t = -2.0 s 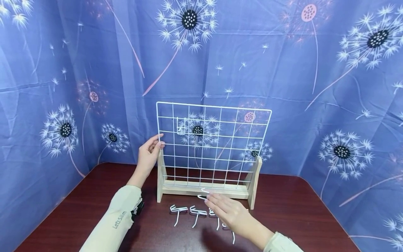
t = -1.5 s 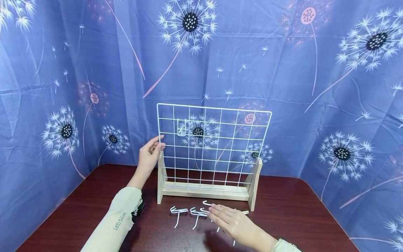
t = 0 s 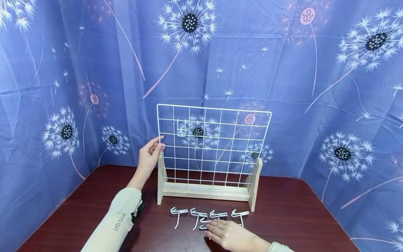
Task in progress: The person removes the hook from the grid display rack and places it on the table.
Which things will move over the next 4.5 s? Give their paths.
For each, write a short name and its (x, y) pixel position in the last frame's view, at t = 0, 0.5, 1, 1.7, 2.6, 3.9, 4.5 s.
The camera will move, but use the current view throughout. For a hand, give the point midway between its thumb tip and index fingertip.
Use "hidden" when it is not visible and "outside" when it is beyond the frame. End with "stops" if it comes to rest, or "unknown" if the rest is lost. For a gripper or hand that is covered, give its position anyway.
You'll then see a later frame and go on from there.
right hand: (212, 237) (211, 239) (212, 243) (211, 237) (197, 191) (189, 138) (181, 130)

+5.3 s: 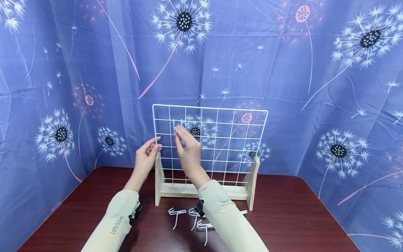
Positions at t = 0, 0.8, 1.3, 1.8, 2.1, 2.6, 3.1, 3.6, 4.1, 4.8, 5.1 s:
white metal display hook: (178, 128) (177, 124) (178, 128) (182, 134) (185, 140) (187, 152) (189, 165) (189, 175) (187, 187) (185, 203) (185, 205)
right hand: (176, 131) (177, 129) (177, 135) (182, 142) (184, 148) (188, 162) (191, 176) (191, 186) (190, 200) (189, 217) (189, 220)

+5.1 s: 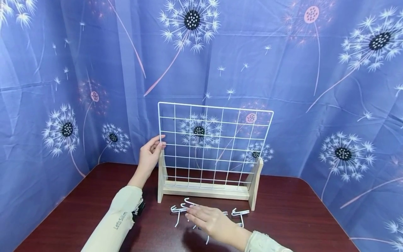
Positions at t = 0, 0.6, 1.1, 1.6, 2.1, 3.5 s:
white metal display hook: (188, 204) (187, 216) (186, 220) (186, 221) stops
right hand: (192, 219) (191, 231) (190, 234) (189, 236) (188, 238) (187, 241)

